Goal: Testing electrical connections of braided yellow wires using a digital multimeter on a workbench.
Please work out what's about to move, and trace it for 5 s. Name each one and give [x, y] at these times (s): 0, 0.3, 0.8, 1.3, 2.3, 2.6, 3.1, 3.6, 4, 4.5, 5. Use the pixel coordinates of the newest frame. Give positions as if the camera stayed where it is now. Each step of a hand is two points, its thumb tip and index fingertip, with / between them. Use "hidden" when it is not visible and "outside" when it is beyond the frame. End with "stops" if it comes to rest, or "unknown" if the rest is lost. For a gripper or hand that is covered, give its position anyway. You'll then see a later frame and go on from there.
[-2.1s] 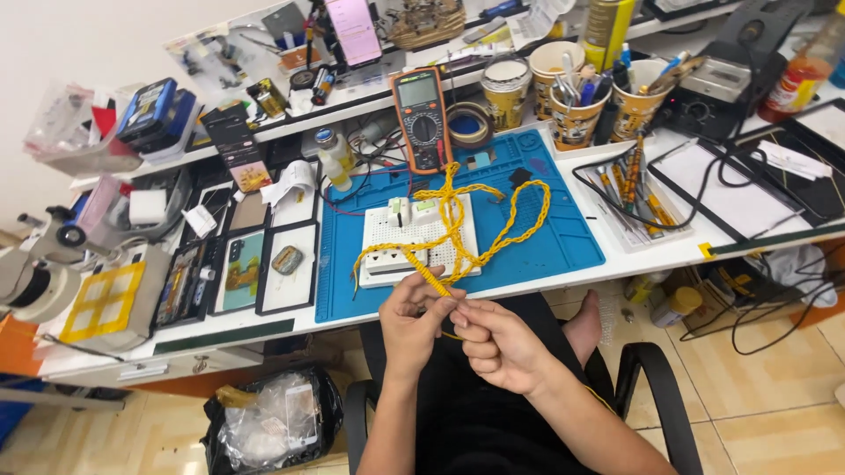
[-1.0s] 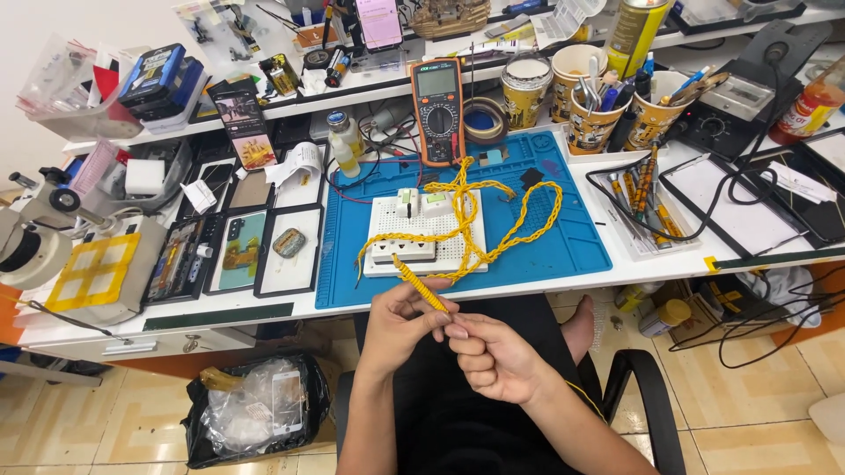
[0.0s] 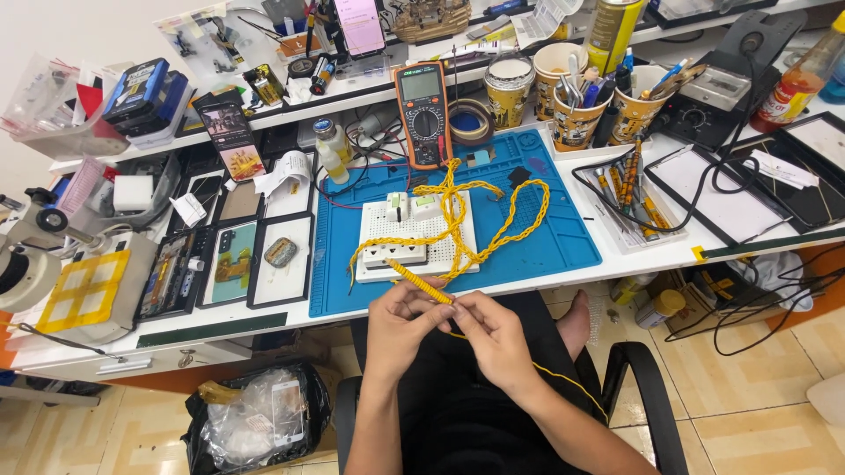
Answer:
yellow wire coiled around a thin rod: [422, 285] [420, 287] [415, 282] [427, 283] [426, 278] [424, 282] [424, 301] [411, 323] [426, 326] [428, 315] [430, 326]
left hand: [453, 308]/[445, 284] [451, 310]/[446, 288] [452, 296]/[440, 286] [453, 307]/[453, 282] [451, 297]/[445, 269] [454, 295]/[447, 282] [461, 315]/[448, 308] [422, 348]/[411, 295] [423, 328]/[412, 311] [426, 306]/[408, 296] [411, 324]/[415, 295]
right hand: [456, 311]/[444, 310] [451, 315]/[442, 327] [450, 306]/[445, 315] [454, 306]/[456, 328] [459, 300]/[448, 310] [461, 301]/[464, 275] [454, 322]/[434, 289] [441, 335]/[422, 313] [451, 338]/[439, 325] [451, 328]/[446, 324] [457, 342]/[456, 359]

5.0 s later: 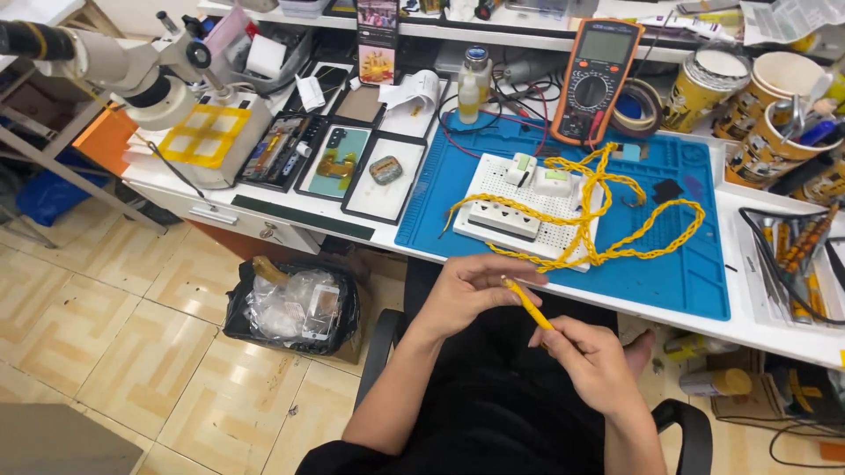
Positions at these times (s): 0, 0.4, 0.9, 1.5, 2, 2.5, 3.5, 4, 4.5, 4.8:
yellow wire coiled around a thin rod: [529, 306] [525, 296] [529, 290] [527, 282] [575, 103] [565, 126] [564, 110] [585, 96] stops
left hand: [523, 299]/[537, 271] [519, 290]/[499, 283] [525, 283]/[500, 276] [528, 271]/[506, 272] [568, 107]/[567, 88] [564, 126]/[561, 124] [568, 128]/[569, 76] [549, 150]/[542, 142] [551, 161]/[551, 146] [564, 146]/[570, 144]
right hand: [544, 331]/[534, 347] [537, 319]/[533, 315] [546, 317]/[545, 315] [542, 309]/[537, 302] [604, 115]/[621, 124] [584, 138]/[597, 145] [590, 125]/[599, 136] [608, 120]/[611, 132] [615, 120]/[614, 135] [608, 123]/[610, 132]

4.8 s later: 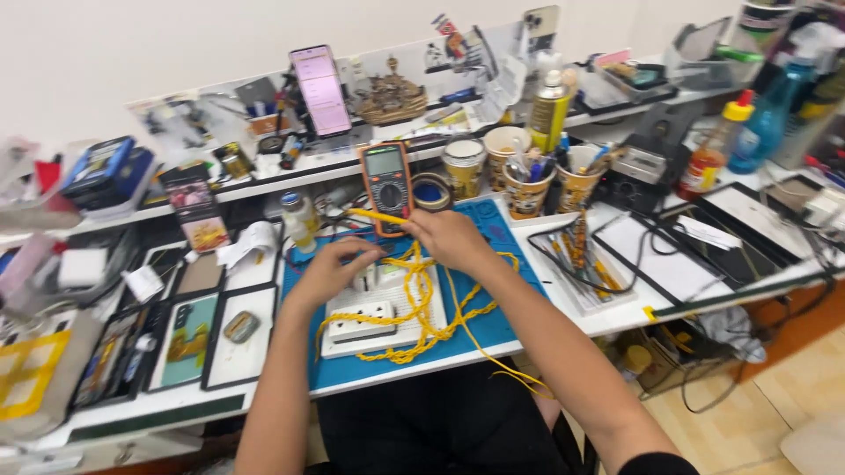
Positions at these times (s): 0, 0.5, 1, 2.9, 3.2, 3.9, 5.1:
yellow wire coiled around a thin rod: [379, 216] [382, 211] [385, 212] [362, 256] [359, 256] [362, 253] [372, 212]
left hand: [378, 256]/[384, 252] [387, 273]/[379, 270] [381, 285]/[386, 275] unknown
right hand: [402, 227]/[411, 230] [405, 214]/[420, 231] [406, 220]/[419, 231] [388, 253]/[398, 260] [386, 252]/[396, 259] [388, 258]/[404, 258] [397, 216]/[402, 235]

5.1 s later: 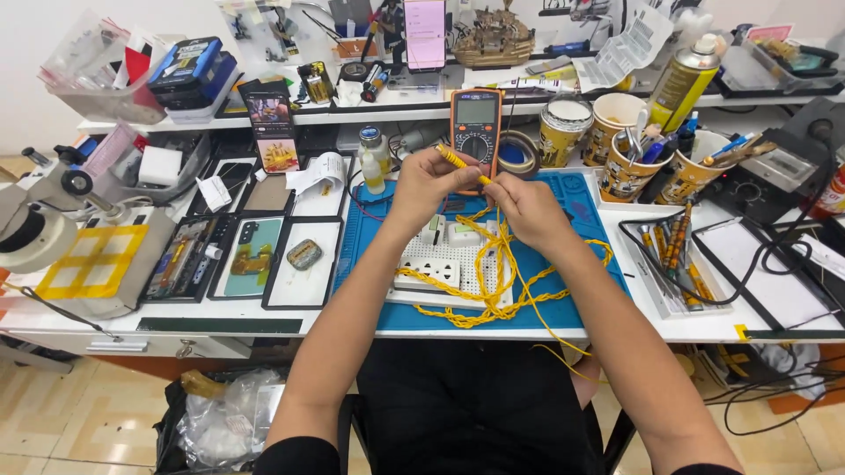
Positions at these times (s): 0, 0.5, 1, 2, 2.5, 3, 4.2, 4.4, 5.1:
left hand: [482, 170]/[477, 161] [481, 176]/[484, 162] [481, 172]/[478, 164] [478, 172]/[473, 160] [474, 160]/[462, 162] [468, 176]/[466, 166] [474, 171]/[471, 137] [475, 172]/[470, 158] [463, 168]/[470, 135]
right hand: [489, 177]/[489, 198] [493, 180]/[495, 212] [506, 185]/[498, 200] [488, 193]/[491, 181] [487, 188]/[485, 177] [494, 194]/[489, 191] [485, 190]/[482, 195] [487, 188]/[488, 194] [494, 188]/[492, 204]

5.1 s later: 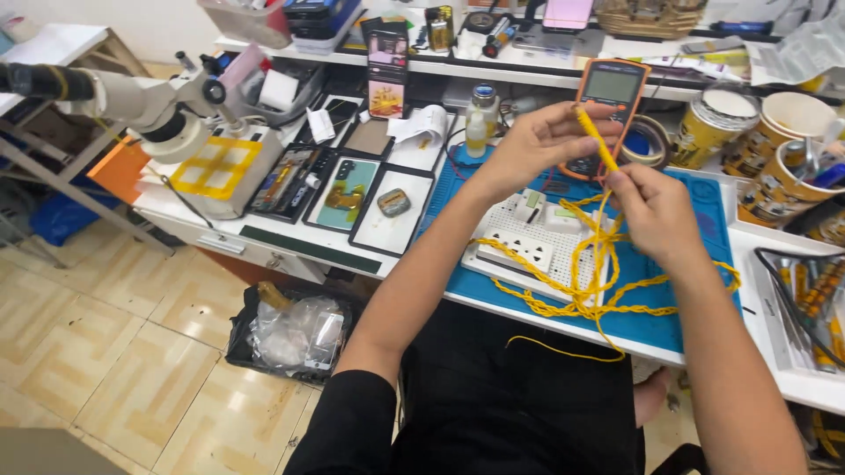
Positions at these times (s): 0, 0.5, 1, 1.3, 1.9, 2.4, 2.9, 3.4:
left hand: [596, 145]/[614, 110] [599, 147]/[586, 144] [598, 143]/[606, 124] [604, 142]/[594, 127] [602, 142]/[598, 126] [603, 153]/[608, 136] [604, 141]/[590, 135] [602, 153]/[596, 113]
right hand: [615, 175]/[607, 192] [604, 181]/[600, 194] [602, 177]/[593, 203] [597, 178]/[600, 183] [605, 172]/[599, 182] [612, 171]/[607, 189] [618, 165]/[619, 171] [633, 161]/[630, 167]

